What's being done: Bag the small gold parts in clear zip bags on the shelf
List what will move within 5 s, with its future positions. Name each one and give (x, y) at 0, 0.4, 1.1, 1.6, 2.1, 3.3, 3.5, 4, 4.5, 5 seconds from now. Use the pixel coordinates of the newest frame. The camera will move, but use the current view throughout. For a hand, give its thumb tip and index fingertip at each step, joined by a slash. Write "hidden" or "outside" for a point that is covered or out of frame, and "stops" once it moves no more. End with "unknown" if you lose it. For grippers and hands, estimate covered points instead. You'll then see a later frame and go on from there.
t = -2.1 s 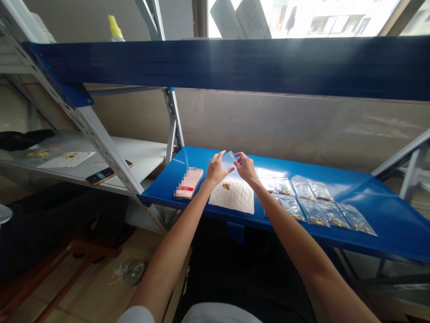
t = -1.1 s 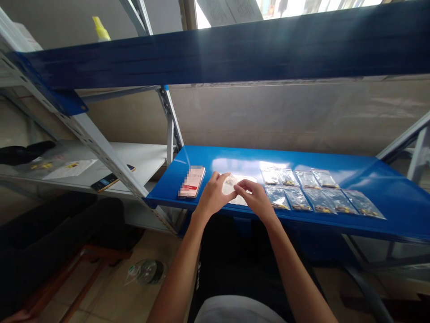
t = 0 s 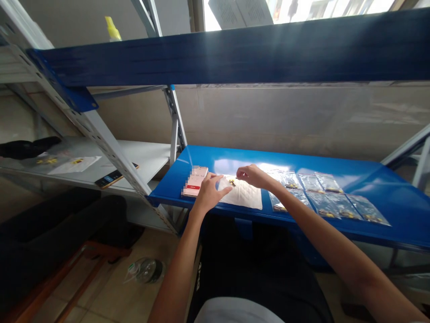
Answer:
clear zip bag: (224, 184) (223, 184) (221, 186) (222, 188) (221, 188) (221, 190) (220, 189) (216, 188) (219, 189) (221, 189)
small gold part: (237, 175) (227, 178) hidden hidden hidden hidden hidden hidden hidden hidden
small gold part: hidden hidden (234, 182) (228, 175) hidden hidden hidden hidden hidden hidden
left hand: (232, 187)/(226, 176) (234, 185)/(229, 176) (227, 178)/(224, 176) (230, 182)/(227, 178) (228, 181)/(225, 177) (230, 183)/(229, 178) (229, 182)/(227, 177) (223, 181)/(223, 178) (227, 183)/(226, 180) (228, 182)/(227, 178)
right hand: (240, 177)/(238, 180) (231, 179)/(227, 181) (238, 184)/(236, 185) (231, 174)/(230, 177) (235, 174)/(232, 176) (228, 177)/(223, 181) (233, 173)/(228, 177) (235, 184)/(231, 185) (226, 175)/(226, 178) (237, 179)/(235, 179)

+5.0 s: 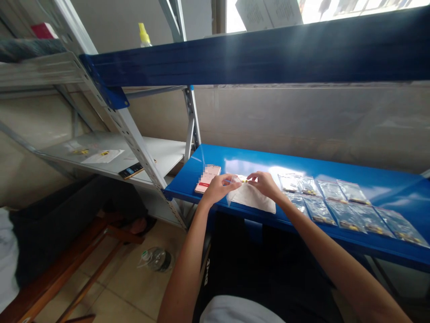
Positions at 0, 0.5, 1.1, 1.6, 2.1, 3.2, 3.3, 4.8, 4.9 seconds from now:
clear zip bag: (233, 189) (233, 189) (233, 188) (232, 187) (242, 189) (272, 200) (272, 201) (278, 209) (279, 206)
left hand: (241, 183)/(240, 179) (241, 182)/(240, 180) (241, 182)/(240, 178) (241, 182)/(238, 177) (250, 185)/(245, 175) (268, 190)/(267, 189) (267, 190)/(267, 190) (276, 194)/(274, 195) (276, 194)/(275, 195)
right hand: (249, 181)/(247, 180) (246, 175)/(243, 178) (246, 180)/(244, 181) (242, 174)/(242, 176) (248, 183)/(248, 180) (281, 191)/(280, 195) (281, 191)/(279, 195) (280, 195)/(278, 199) (280, 195)/(278, 199)

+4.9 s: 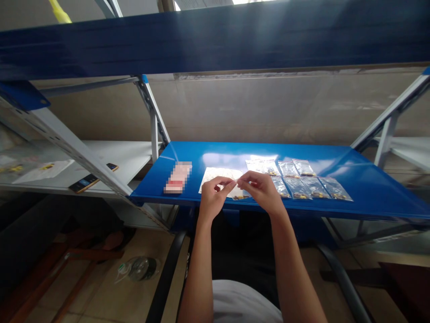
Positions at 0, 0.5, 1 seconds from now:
clear zip bag: (239, 192) (257, 190) (320, 174)
left hand: (235, 181)/(236, 183) (253, 185)/(252, 181) (314, 171)/(312, 163)
right hand: (238, 182)/(238, 186) (258, 182)/(259, 186) (323, 179)/(323, 181)

